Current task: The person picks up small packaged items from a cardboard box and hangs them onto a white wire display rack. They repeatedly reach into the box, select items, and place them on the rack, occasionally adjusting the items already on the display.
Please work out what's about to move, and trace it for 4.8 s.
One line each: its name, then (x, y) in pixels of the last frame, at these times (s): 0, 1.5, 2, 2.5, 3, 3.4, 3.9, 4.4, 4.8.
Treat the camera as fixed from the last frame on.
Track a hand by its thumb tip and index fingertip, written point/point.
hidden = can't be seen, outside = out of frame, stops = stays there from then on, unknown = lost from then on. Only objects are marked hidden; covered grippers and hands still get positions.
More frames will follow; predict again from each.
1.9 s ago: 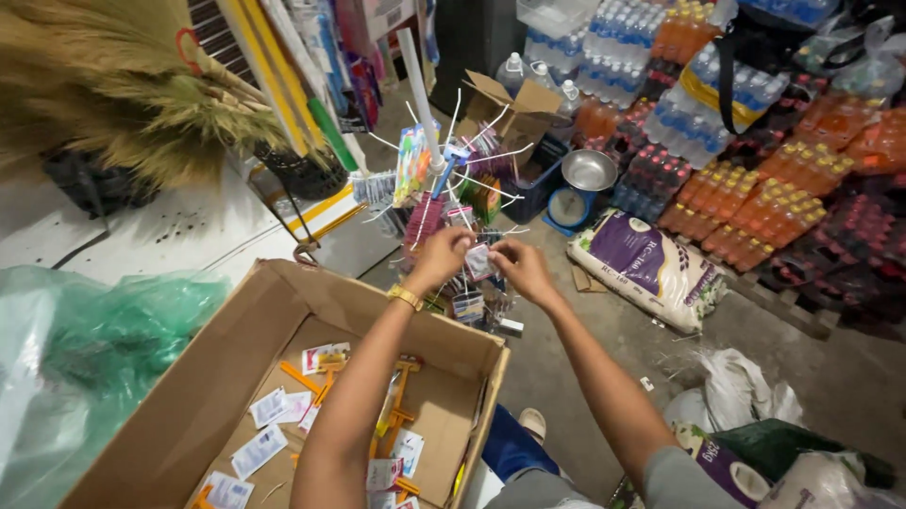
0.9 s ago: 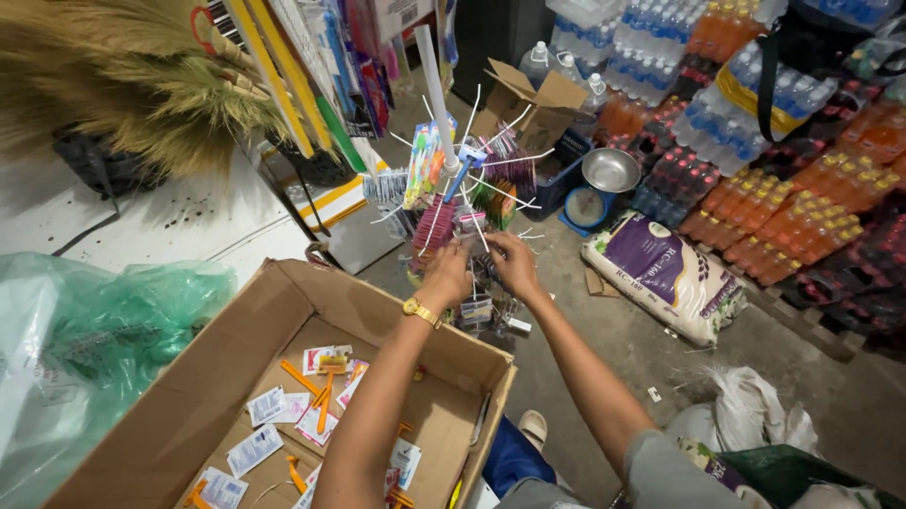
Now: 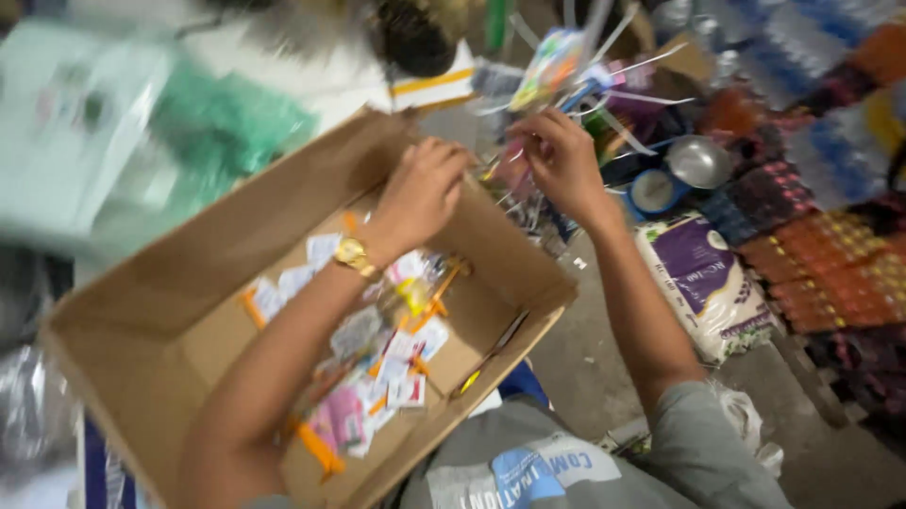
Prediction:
white sachet with blue print and pink mark: hidden (329, 360) (339, 337) (340, 331) (338, 315) (323, 324) (335, 333) stops
left hand: (456, 185)/(470, 163) (315, 374)/(306, 360) (327, 348)/(318, 345) (331, 343)/(325, 337) (325, 330)/(317, 325) (322, 327)/(328, 323) (316, 327)/(323, 315) stops
right hand: (528, 144)/(514, 130) (391, 310)/(390, 308) (365, 315)/(355, 316) (338, 307)/(344, 306) (340, 283)/(345, 293) (324, 320)/(320, 319) (333, 324)/(340, 320) stops

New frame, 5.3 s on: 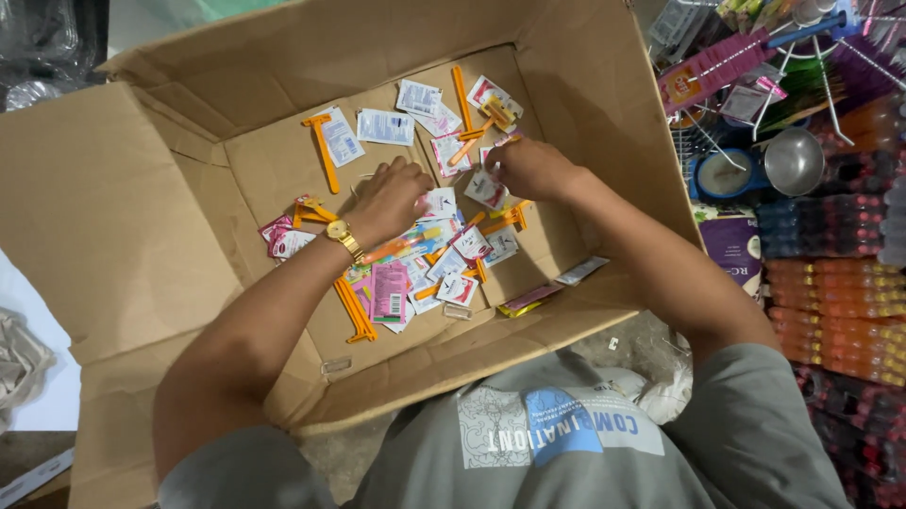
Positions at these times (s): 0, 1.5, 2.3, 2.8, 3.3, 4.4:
white and dark pink Dove sachet: (471, 245) (471, 245) (471, 245) (464, 225) (455, 209) (484, 201)
left hand: (427, 207)/(428, 192) (424, 207)/(424, 197) (425, 173)/(417, 168) (455, 202)/(450, 198) (452, 192)/(455, 190) (456, 245)/(451, 239)
right hand: (498, 179)/(491, 172) (491, 176)/(484, 176) (478, 181)/(473, 177) (471, 214)/(465, 209) (467, 193)/(464, 191) (494, 178)/(492, 179)

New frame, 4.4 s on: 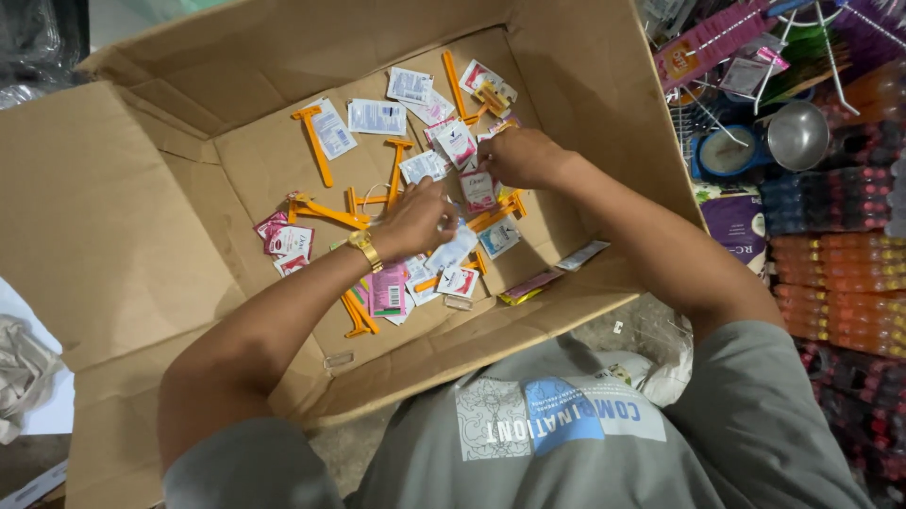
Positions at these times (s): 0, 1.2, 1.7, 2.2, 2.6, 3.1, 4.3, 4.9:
white and pink Dove sachet: hidden (475, 181) (455, 195) (476, 150) (475, 150) (470, 161) stops
white and pink Dove sachet: hidden hidden hidden (430, 242) (432, 239) (441, 204) (456, 190) (463, 198)
left hand: (452, 237)/(447, 231) (433, 209)/(441, 182) (442, 188)/(439, 181) (433, 223)/(417, 208) (426, 229)/(423, 211) (439, 217)/(436, 201) (442, 206)/(433, 198) (383, 246)/(391, 239)
right hand: (488, 167)/(486, 168) (489, 219)/(485, 221) (478, 209)/(460, 193) (487, 149)/(490, 133) (488, 147)/(481, 130) (485, 151)/(478, 141) (489, 189)/(484, 186) (491, 192)/(491, 188)

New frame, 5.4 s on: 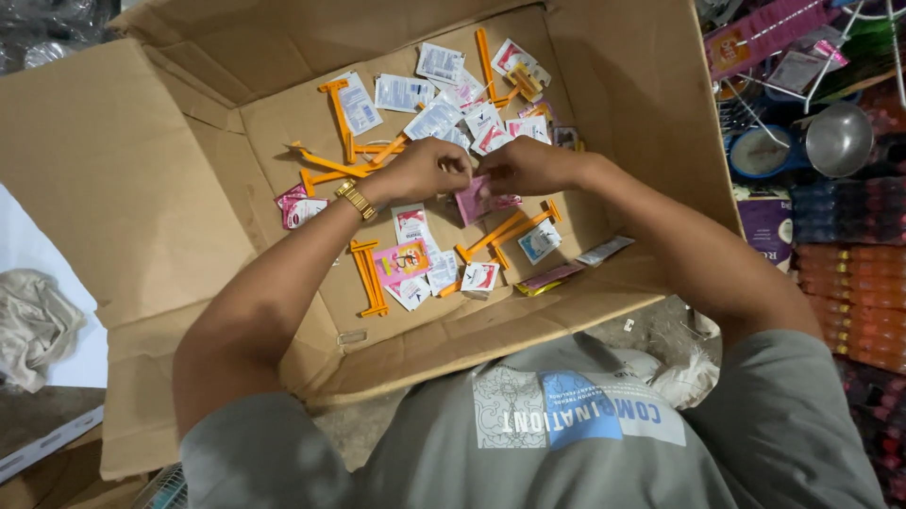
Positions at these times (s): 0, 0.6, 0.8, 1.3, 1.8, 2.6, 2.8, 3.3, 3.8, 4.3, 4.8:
pink packet with barcode: (477, 199) (498, 180) (498, 185) (487, 219) stops
white sachet with blue print: hidden hidden hidden hidden hidden hidden hidden hidden (509, 136) (517, 138) (521, 112)
left hand: (464, 185)/(464, 182) (434, 257)/(444, 232) (443, 261)/(471, 228) (433, 176)/(443, 163) (460, 176)/(472, 127) (469, 180)/(474, 138) (472, 178)/(479, 134) (480, 177)/(486, 140) (495, 139)/(505, 131) (502, 142)/(503, 143) (525, 133)/(518, 69)
right hand: (491, 193)/(488, 182) (508, 155)/(504, 146) (510, 159)/(506, 156) (524, 143)/(509, 113) (515, 193)/(511, 157) (542, 127)/(546, 118) (555, 112)/(563, 105) (566, 104)/(558, 100) (530, 138)/(522, 122) (537, 132)/(530, 119) (541, 112)/(534, 95)

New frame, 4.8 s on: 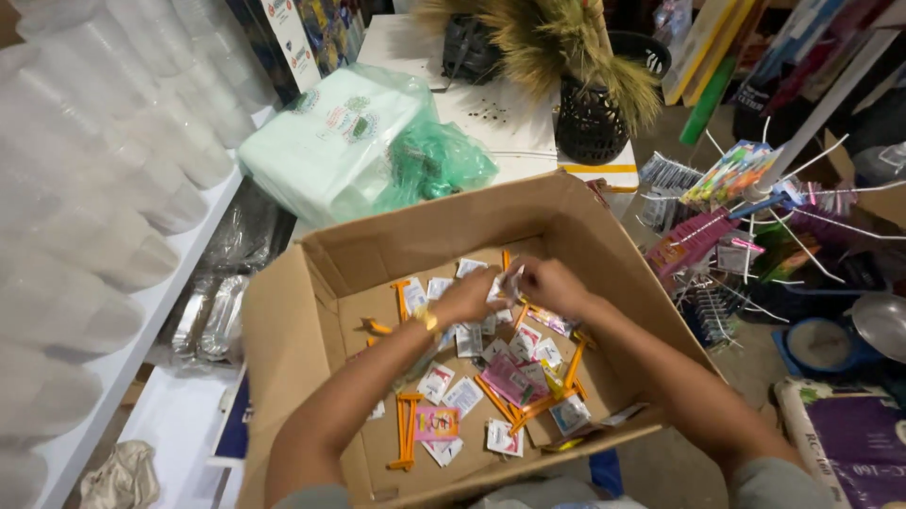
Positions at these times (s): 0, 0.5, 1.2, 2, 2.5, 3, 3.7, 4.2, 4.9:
white sachet with blue print: (504, 286) (526, 260) (518, 254) (518, 253) (514, 256) (509, 298) hidden hidden hidden
orange razor with card tag: hidden hidden hidden hidden hidden hidden (502, 306) (503, 295) (733, 230)
left hand: (510, 298)/(498, 262) (518, 264)/(520, 258) (503, 253)/(507, 251) (499, 244)/(501, 233) (529, 253)/(526, 239) (515, 300)/(508, 288) (512, 334)/(508, 329) (522, 309)/(513, 297) (734, 233)/(734, 222)
right hand: (516, 283)/(510, 274) (539, 262)/(541, 238) (534, 252)/(529, 250) (534, 250)/(530, 248) (538, 241)/(536, 230) (531, 315)/(537, 305) (525, 323)/(530, 316) (514, 285)/(516, 278) (778, 223)/(794, 203)

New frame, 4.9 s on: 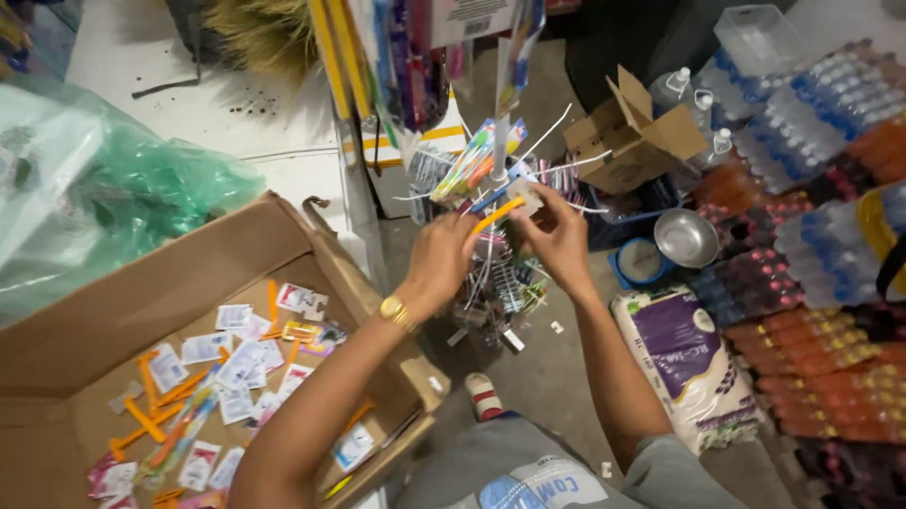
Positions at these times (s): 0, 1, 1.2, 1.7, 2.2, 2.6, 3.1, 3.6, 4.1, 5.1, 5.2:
orange razor with card tag: (500, 213) (510, 202) (509, 199) (529, 207) stops
orange razor with card tag: hidden hidden hidden hidden (263, 374) (265, 372) (260, 373) (229, 359) (237, 318) (539, 211) (540, 210)
left hand: (475, 234)/(474, 221) (492, 215)/(498, 207) (480, 210)/(487, 199) (262, 343)/(263, 331) (244, 422)/(246, 417) (269, 394)/(259, 393) (262, 388)/(263, 382) (229, 383)/(220, 381) (236, 347)/(225, 341) (507, 216)/(513, 198) (510, 216)/(515, 201)
right hand: (513, 215)/(526, 189) (545, 192)/(547, 176) (549, 181)/(551, 162) (307, 326)/(292, 320) (275, 365)/(276, 357) (284, 381)/(285, 369) (244, 374)/(241, 356) (236, 347)/(223, 328) (249, 288)/(251, 284) (575, 189)/(571, 180) (575, 185)/(573, 175)

